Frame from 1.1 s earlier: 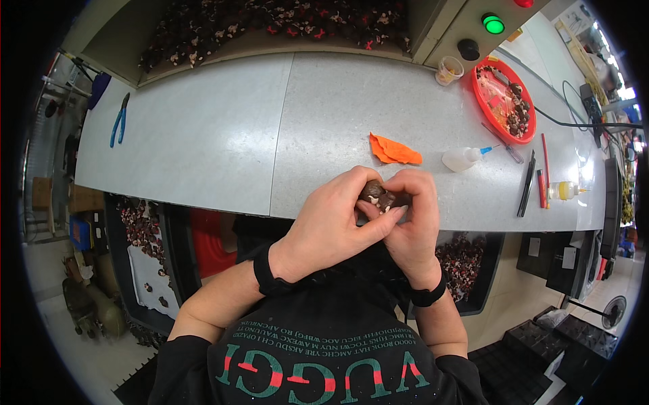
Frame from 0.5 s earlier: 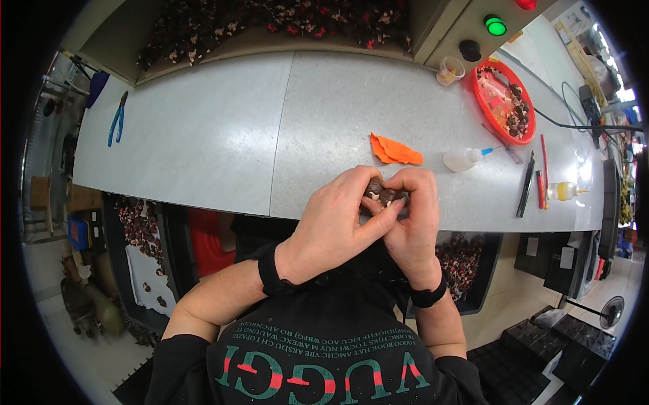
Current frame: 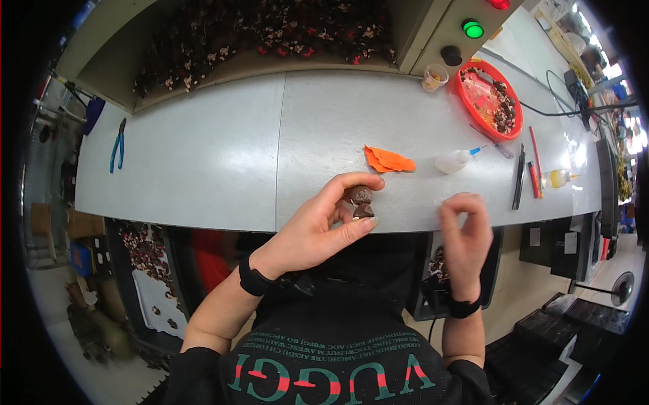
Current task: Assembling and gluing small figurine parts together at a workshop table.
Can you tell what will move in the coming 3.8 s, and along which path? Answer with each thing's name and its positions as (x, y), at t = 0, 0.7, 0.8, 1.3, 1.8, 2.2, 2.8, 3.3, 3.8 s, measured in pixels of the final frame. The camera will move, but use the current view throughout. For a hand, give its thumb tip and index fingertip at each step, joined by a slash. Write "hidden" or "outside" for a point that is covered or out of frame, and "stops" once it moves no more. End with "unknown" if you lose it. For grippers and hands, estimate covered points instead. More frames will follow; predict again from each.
small dark brown figurine: (361, 201) (339, 194) (336, 192) (353, 204) (355, 203) (361, 203) (350, 205) (354, 212) (350, 211)
left hand: (370, 224)/(376, 181) (326, 183)/(352, 179) (317, 172)/(353, 177) (329, 181)/(367, 178) (355, 214)/(360, 172) (352, 212)/(354, 171) (362, 203)/(366, 190) (359, 227)/(365, 181) (356, 232)/(362, 187)
right hand: (438, 210)/(448, 202) (380, 213)/(384, 203) (374, 216)/(377, 203) (352, 220)/(361, 191) (356, 217)/(367, 191) (358, 217)/(370, 192) (356, 217)/(367, 196) (361, 222)/(371, 204) (361, 218)/(374, 203)

